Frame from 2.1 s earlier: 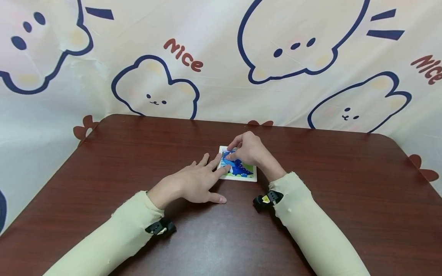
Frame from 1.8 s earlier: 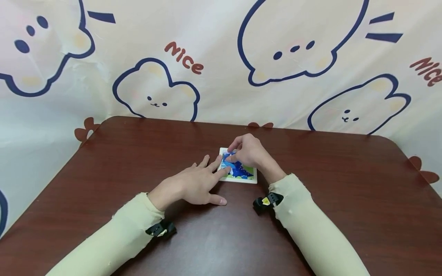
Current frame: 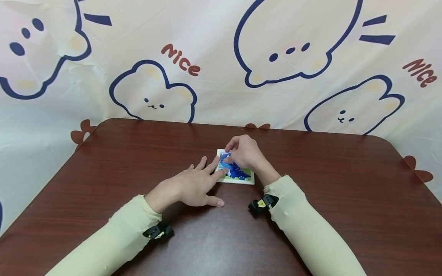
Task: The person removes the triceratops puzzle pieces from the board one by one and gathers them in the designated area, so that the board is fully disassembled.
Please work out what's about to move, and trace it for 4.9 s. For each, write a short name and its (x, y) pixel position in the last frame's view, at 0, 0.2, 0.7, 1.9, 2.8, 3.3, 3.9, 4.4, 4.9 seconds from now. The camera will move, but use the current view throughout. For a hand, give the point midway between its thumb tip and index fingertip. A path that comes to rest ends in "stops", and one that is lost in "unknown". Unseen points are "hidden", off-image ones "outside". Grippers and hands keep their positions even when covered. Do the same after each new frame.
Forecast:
blue and lilac corner puzzle piece: (224, 156) (224, 157) (225, 155) (224, 156) (224, 156) (225, 156) (225, 156) (227, 152) (236, 148)
right hand: (221, 155) (221, 155) (221, 154) (221, 155) (222, 155) (223, 155) (223, 155) (225, 152) (233, 149)

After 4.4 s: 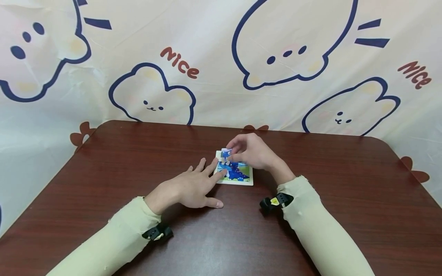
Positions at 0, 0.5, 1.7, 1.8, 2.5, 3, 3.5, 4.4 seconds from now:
blue and lilac corner puzzle piece: (226, 153) (234, 149) (259, 151) (261, 152) (263, 154) stops
right hand: (224, 154) (232, 150) (257, 151) (259, 151) (261, 154) (261, 155) (261, 155) (254, 147)

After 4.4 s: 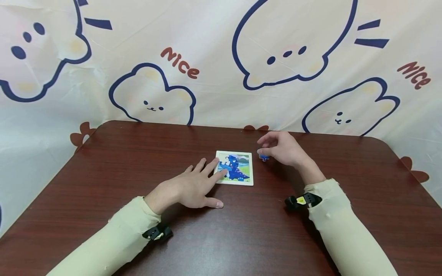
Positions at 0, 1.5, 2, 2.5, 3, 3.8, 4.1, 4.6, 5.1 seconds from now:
right hand: (254, 147) (231, 159) stops

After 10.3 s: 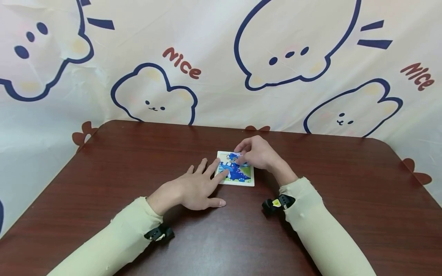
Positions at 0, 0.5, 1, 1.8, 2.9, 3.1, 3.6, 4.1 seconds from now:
blue puzzle piece with white spots: (235, 157) (238, 152) (249, 149) (270, 151) (279, 157) (280, 157) (279, 157) hidden
right hand: (231, 157) (234, 152) (245, 150) (266, 152) (276, 158) (276, 157) (275, 155) (257, 152)

